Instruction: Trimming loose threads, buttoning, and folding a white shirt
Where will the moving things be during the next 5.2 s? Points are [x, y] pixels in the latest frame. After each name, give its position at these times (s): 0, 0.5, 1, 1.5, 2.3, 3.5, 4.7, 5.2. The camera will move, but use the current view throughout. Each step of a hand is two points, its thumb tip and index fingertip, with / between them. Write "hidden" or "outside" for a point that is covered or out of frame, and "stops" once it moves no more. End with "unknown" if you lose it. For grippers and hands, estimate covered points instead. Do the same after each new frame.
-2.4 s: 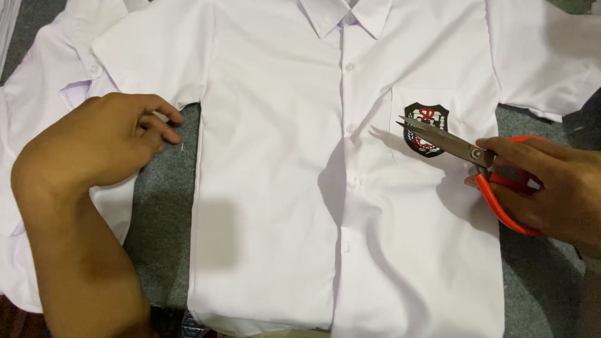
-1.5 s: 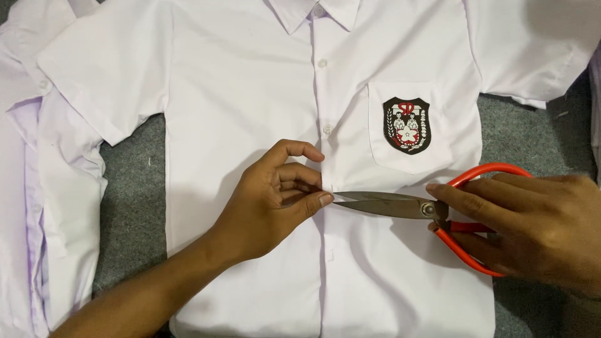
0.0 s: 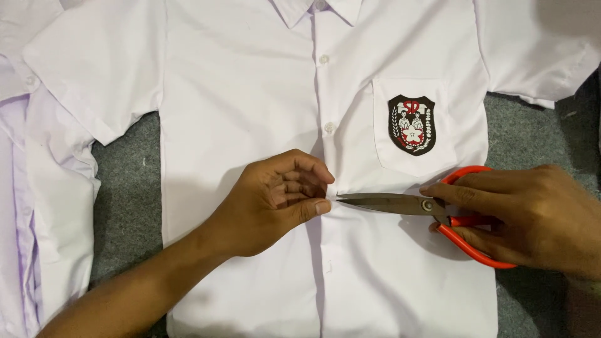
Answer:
left hand: [329, 209]/[330, 186] [329, 205]/[325, 189] [326, 203]/[321, 184] [323, 202]/[318, 181] [322, 207]/[319, 180] [323, 205]/[317, 179] [324, 205]/[317, 179] [326, 204]/[320, 174]
right hand: [455, 227]/[429, 191] [452, 219]/[427, 187] [451, 219]/[430, 187] [456, 225]/[430, 188] [457, 233]/[430, 190] [447, 220]/[430, 179] [445, 216]/[433, 171] [435, 224]/[422, 177]

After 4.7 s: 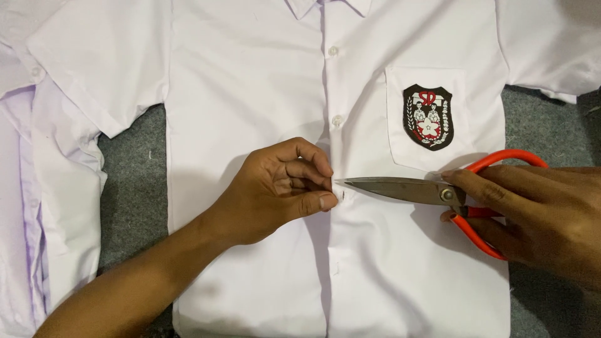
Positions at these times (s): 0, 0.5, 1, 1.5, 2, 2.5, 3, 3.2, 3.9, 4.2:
red-handled scissors: [447, 194] [443, 199] [439, 199] [449, 200] [441, 199] [442, 199] [440, 200] [438, 199] [463, 173] [452, 164]
left hand: [333, 203]/[325, 177] [334, 202]/[328, 171] [334, 201]/[326, 169] [332, 200]/[327, 166] [329, 200]/[324, 166] [332, 198]/[327, 166] [331, 200]/[326, 167] [333, 202]/[326, 169] [342, 212]/[337, 173] [342, 210]/[337, 173]
right hand: [460, 217]/[447, 168] [449, 224]/[436, 175] [467, 223]/[434, 179] [466, 226]/[442, 172] [466, 223]/[442, 175] [469, 222]/[440, 175] [464, 226]/[437, 177] [462, 229]/[436, 178] [457, 205]/[462, 148] [461, 193]/[458, 143]

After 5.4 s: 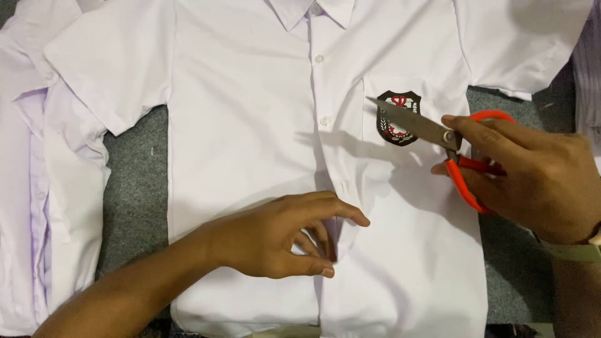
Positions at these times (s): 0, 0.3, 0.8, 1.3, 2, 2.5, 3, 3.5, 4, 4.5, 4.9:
red-handled scissors: [450, 138] [468, 136] [464, 159] [469, 263] [454, 262] [452, 265] [451, 266] [443, 262] stops
left hand: [332, 272]/[366, 226] [334, 277]/[364, 225] [330, 242]/[346, 231] [331, 245]/[339, 234] [329, 260]/[347, 221] [329, 263]/[346, 221] [329, 263]/[345, 220] [328, 263]/[343, 222] [327, 263]/[342, 222] [323, 260]/[338, 217] [323, 261]/[337, 216]
right hand: [437, 169]/[452, 115] [441, 162]/[472, 116] [448, 188]/[459, 135] [487, 303]/[439, 256] [474, 301]/[433, 280] [483, 298]/[439, 287] [480, 283]/[434, 288] [474, 293]/[421, 281] [471, 293]/[418, 284] [463, 287]/[439, 296] [463, 287]/[435, 295]

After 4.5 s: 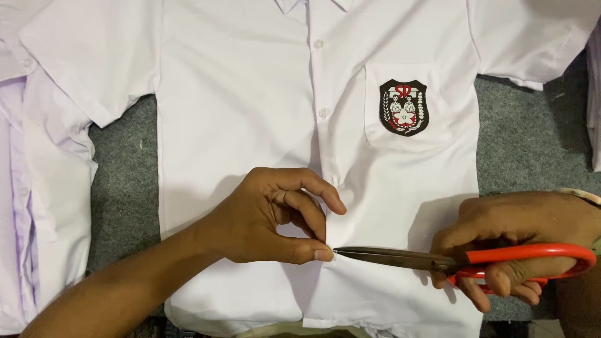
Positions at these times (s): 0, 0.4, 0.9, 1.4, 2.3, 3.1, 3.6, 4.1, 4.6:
red-handled scissors: [453, 263] [451, 261] [447, 252] [441, 249] [445, 227] [441, 223] [445, 223] [447, 225] [436, 238]
left hand: [323, 259]/[340, 213] [324, 260]/[339, 212] [323, 245]/[331, 201] [324, 237]/[324, 193] [322, 227]/[335, 220] [320, 237]/[324, 244] [320, 236]/[336, 227] [314, 237]/[323, 240] [313, 244]/[319, 245]
right hand: [474, 290]/[446, 295] [474, 288]/[441, 294] [460, 283]/[444, 287] [482, 260]/[422, 287] [464, 261]/[429, 206] [450, 250]/[433, 200] [453, 255]/[437, 203] [460, 253]/[438, 203] [431, 260]/[428, 210]

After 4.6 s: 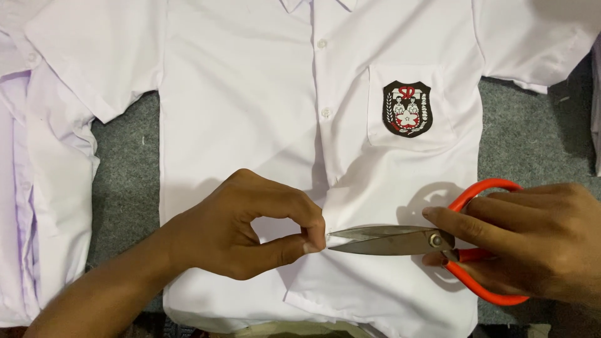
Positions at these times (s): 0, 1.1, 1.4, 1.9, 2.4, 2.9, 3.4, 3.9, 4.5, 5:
left hand: [314, 244]/[320, 245] [314, 265]/[323, 195] [319, 257]/[300, 204] [316, 263]/[301, 204] [315, 262]/[302, 204] [314, 264]/[299, 209] stops
right hand: [432, 262]/[429, 212] [453, 248]/[431, 211] [450, 249]/[429, 216] [448, 251]/[431, 215] [456, 253]/[433, 216] [432, 260]/[426, 215] [439, 251]/[425, 208] [451, 249]/[428, 211] [444, 243]/[425, 210] [435, 259]/[425, 212]

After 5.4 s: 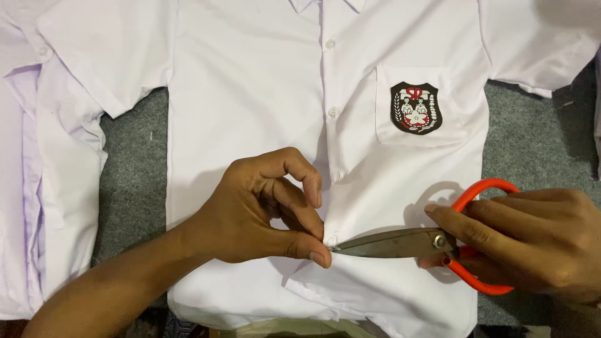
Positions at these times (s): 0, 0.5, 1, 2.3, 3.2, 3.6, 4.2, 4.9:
red-handled scissors: [439, 241] [436, 242] [440, 246] [526, 110] [531, 101] [510, 112] [466, 113] [467, 111]
white shirt with pocket badge: [332, 144] [332, 143] [331, 144] [336, 159] [329, 158] [336, 172] stops
left hand: [323, 261]/[309, 206] [323, 261]/[309, 206] [324, 266]/[313, 213] [345, 313]/[345, 308] outside [379, 135]/[396, 120] [364, 112]/[364, 118] [390, 148]/[390, 150]
right hand: [435, 254]/[434, 211] [431, 255]/[429, 212] [449, 246]/[434, 210] [485, 148]/[523, 97] [489, 137]/[525, 92] [475, 143]/[509, 106] [449, 141]/[474, 113] [450, 138]/[474, 110]

